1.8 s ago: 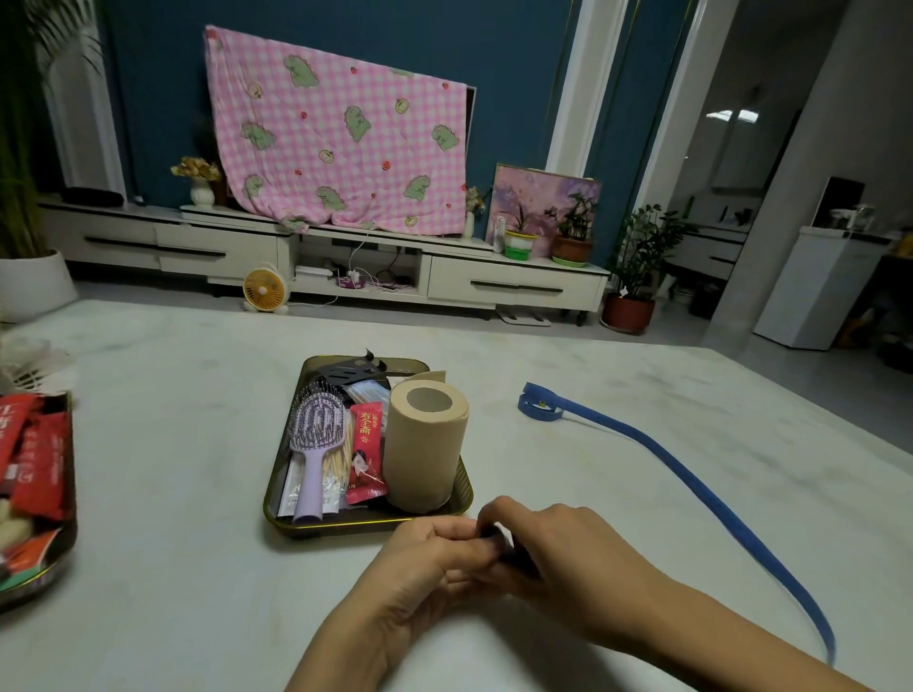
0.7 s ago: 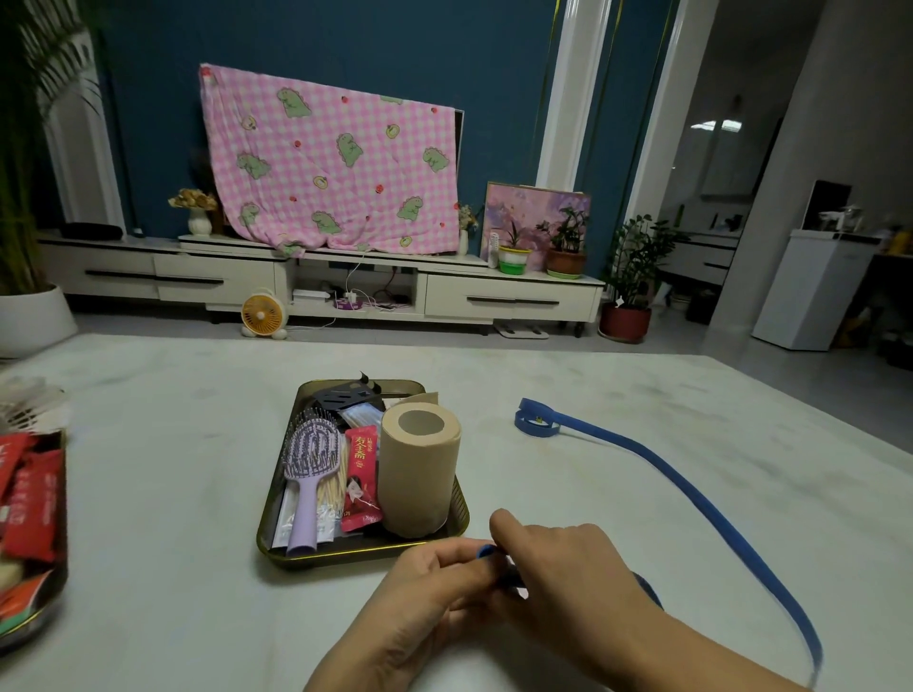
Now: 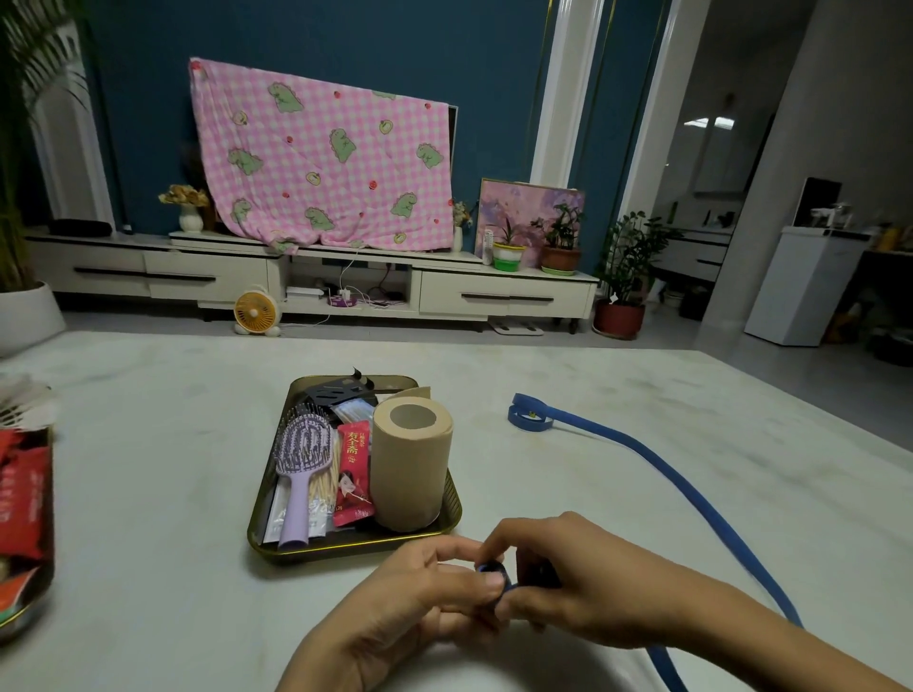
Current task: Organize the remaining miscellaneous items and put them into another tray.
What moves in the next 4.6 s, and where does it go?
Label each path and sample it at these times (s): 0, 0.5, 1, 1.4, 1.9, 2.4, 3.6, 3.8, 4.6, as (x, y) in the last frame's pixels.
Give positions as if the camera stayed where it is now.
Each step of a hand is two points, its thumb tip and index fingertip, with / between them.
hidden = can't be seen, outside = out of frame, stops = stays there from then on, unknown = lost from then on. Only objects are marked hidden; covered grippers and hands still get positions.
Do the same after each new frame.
blue measuring tape: (709, 514) (702, 509) (703, 513) (704, 517) (697, 510) (707, 522) (718, 512) (730, 519) (703, 496)
left hand: (508, 602)/(506, 574) (498, 560)/(502, 548) (503, 603)/(504, 572) (500, 566)/(502, 552) (500, 568)/(507, 561) (508, 586)/(518, 587) (498, 558)/(503, 562) (501, 573)/(513, 565) (507, 583)/(510, 552)
right hand: (478, 593)/(459, 554) (468, 548)/(482, 526) (478, 603)/(442, 566) (473, 574)/(479, 548) (468, 571)/(475, 538) (489, 591)/(475, 564) (459, 571)/(483, 543) (466, 555)/(486, 532) (482, 607)/(444, 558)

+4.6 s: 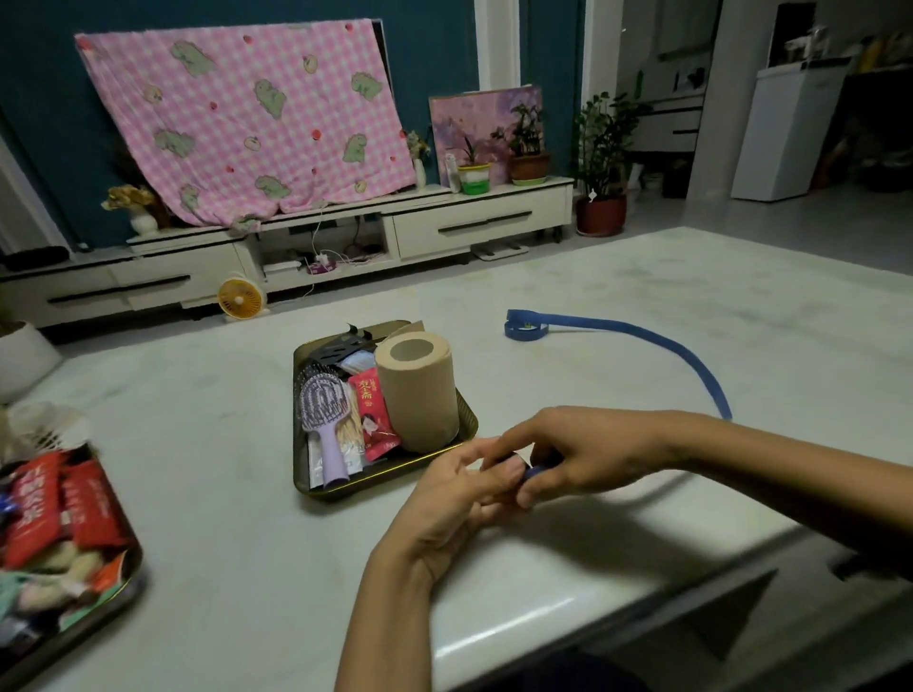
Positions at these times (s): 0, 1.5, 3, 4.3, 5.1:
blue measuring tape: (685, 354) (679, 369) (652, 367) (634, 367) (631, 379)
left hand: (526, 468)/(526, 446) (507, 462)/(524, 446) (523, 455)/(529, 450) (523, 476)/(544, 466) (531, 466)/(545, 466)
right hand: (509, 493)/(469, 464) (499, 488)/(498, 461) (503, 465)/(512, 436) (487, 480)/(492, 442) (493, 482)/(494, 436)

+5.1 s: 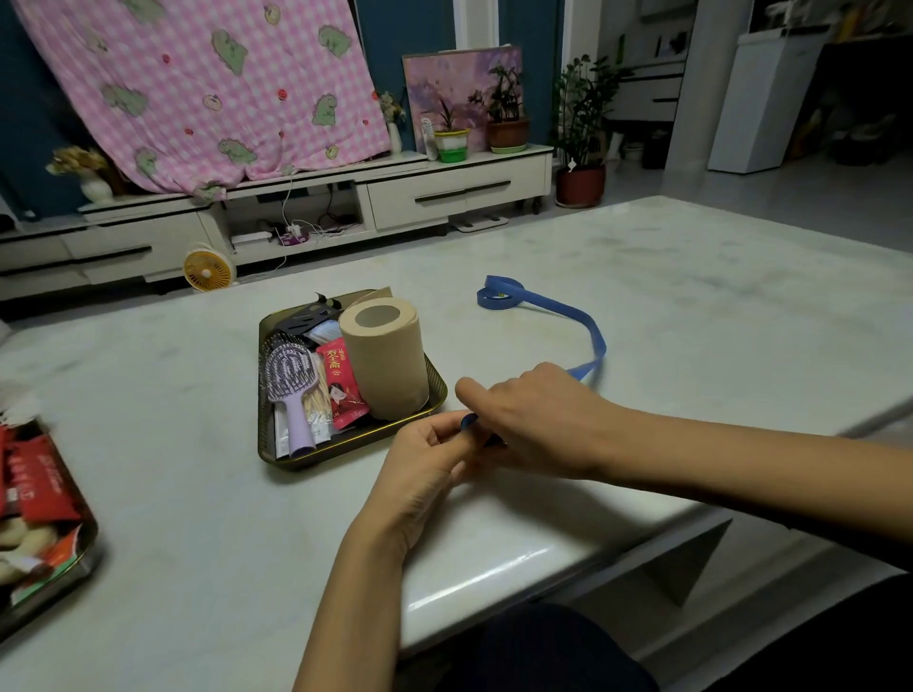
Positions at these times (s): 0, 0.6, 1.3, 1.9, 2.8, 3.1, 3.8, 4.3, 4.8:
blue measuring tape: (596, 338) (597, 345) (504, 453) (495, 427) (501, 444) (494, 432) (497, 444) (492, 432) (505, 430)
left hand: (497, 426)/(512, 426) (504, 432)/(512, 421) (513, 451)/(516, 427) (492, 427)/(494, 405) (500, 442)/(511, 418) (488, 416)/(505, 413) (507, 446)/(524, 424) (505, 440)/(509, 416) (502, 431)/(513, 417)
right hand: (460, 444)/(461, 398) (479, 451)/(480, 414) (500, 463)/(479, 444) (489, 446)/(465, 413) (500, 459)/(470, 433) (472, 453)/(496, 412) (496, 470)/(474, 437) (478, 456)/(465, 410) (482, 451)/(501, 409)

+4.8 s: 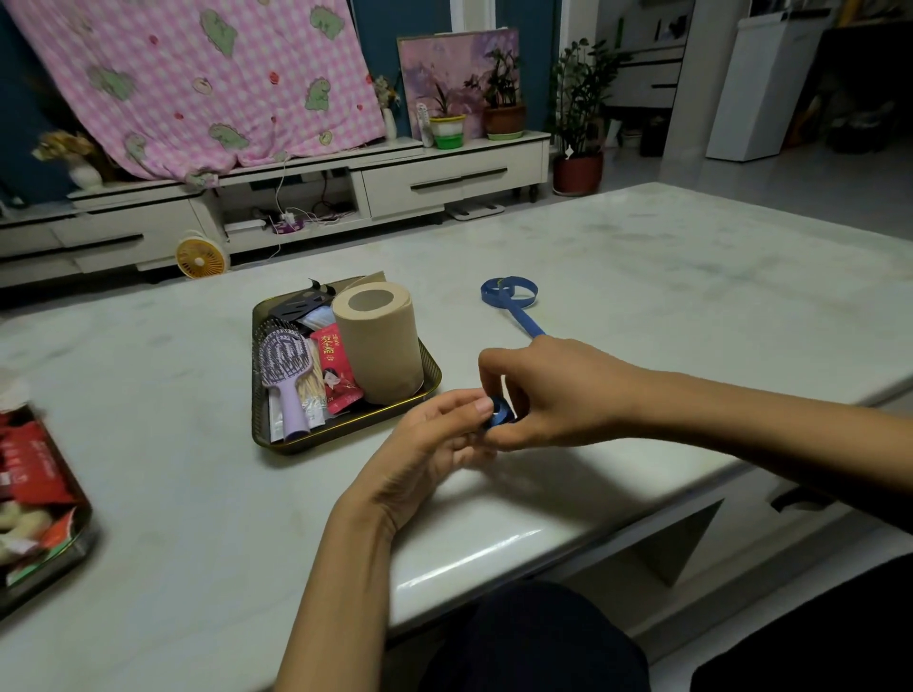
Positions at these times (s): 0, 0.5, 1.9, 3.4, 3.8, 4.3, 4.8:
blue measuring tape: (498, 412) (494, 422) (489, 416) (501, 423) (497, 418) (475, 436) (481, 406)
left hand: (495, 412)/(506, 400) (497, 431)/(511, 407) (481, 421)/(498, 421) (502, 422)/(496, 405) (488, 410)/(494, 399) (481, 418)/(501, 406) (488, 403)/(487, 383)
right hand: (475, 432)/(494, 391) (487, 444)/(463, 419) (489, 431)/(460, 402) (474, 443)/(485, 396) (468, 439)/(492, 391) (479, 446)/(459, 419) (469, 417)/(474, 379)

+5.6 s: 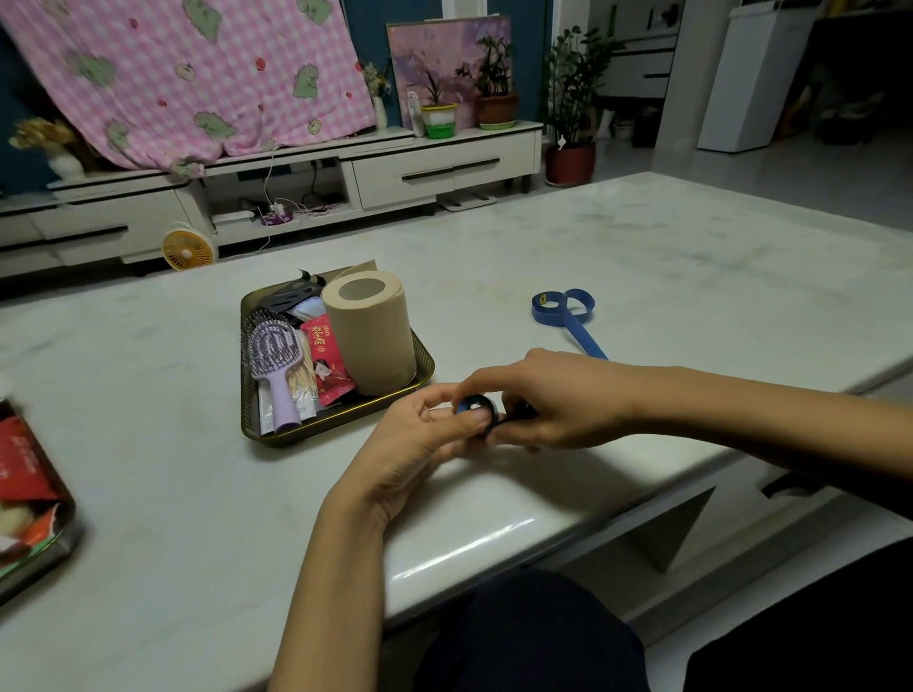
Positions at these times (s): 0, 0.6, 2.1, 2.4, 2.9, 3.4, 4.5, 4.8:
blue measuring tape: (476, 411) (487, 400) (473, 414) (484, 396) (477, 412) (483, 394) (482, 388) (477, 389)
left hand: (487, 418)/(491, 397) (485, 412)/(497, 397) (473, 411)/(491, 409) (486, 395)/(507, 413) (500, 422)/(503, 416) (499, 409)/(501, 411) (479, 385)/(503, 403) (479, 388)/(498, 401)
right hand: (481, 425)/(449, 402) (470, 423)/(490, 373) (469, 431)/(447, 401) (466, 410)/(490, 371) (468, 431)/(436, 393) (468, 410)/(475, 366) (466, 405)/(485, 367) (465, 406)/(466, 360)

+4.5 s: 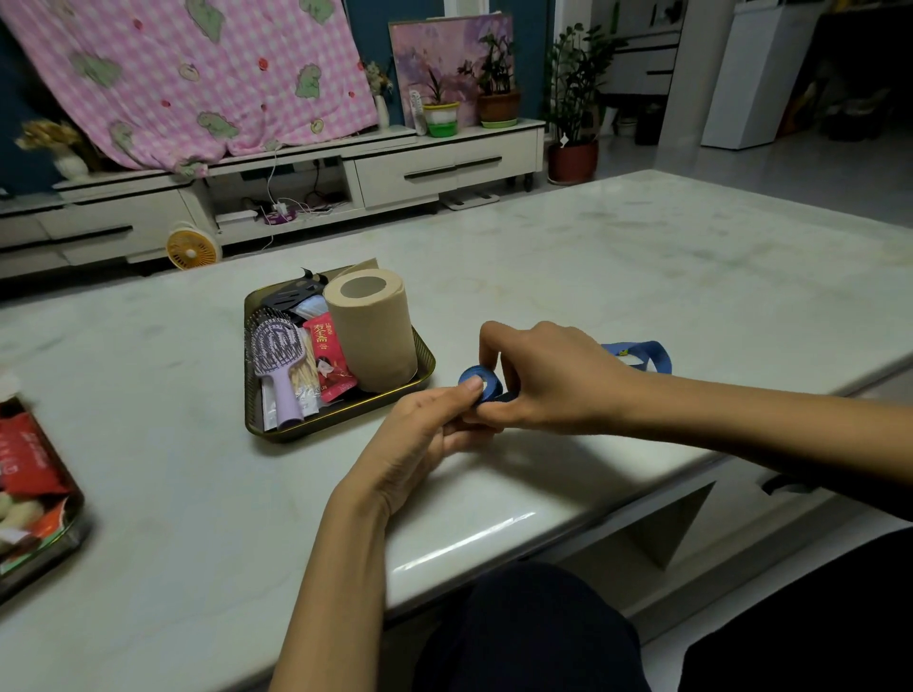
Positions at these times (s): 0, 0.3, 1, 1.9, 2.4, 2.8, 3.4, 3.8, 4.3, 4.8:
blue measuring tape: (482, 384) (477, 385) (486, 394) (483, 409) (483, 392) (482, 399) (487, 391) (479, 399) (482, 395) (473, 405)
left hand: (479, 382)/(503, 399) (479, 385)/(498, 397) (476, 377)/(504, 394) (485, 395)/(501, 409) (489, 397)/(512, 417) (489, 398)/(512, 415) (482, 388)/(509, 409) (475, 398)/(500, 403) (484, 374)/(513, 402) (476, 404)/(507, 402)
right hand: (466, 401)/(485, 364) (465, 402)/(467, 356) (466, 420)/(486, 375) (474, 429)/(467, 391) (472, 409)/(482, 362) (486, 425)/(454, 394) (470, 410)/(485, 366) (470, 428)/(444, 384) (469, 417)/(470, 381) (466, 436)/(435, 395)

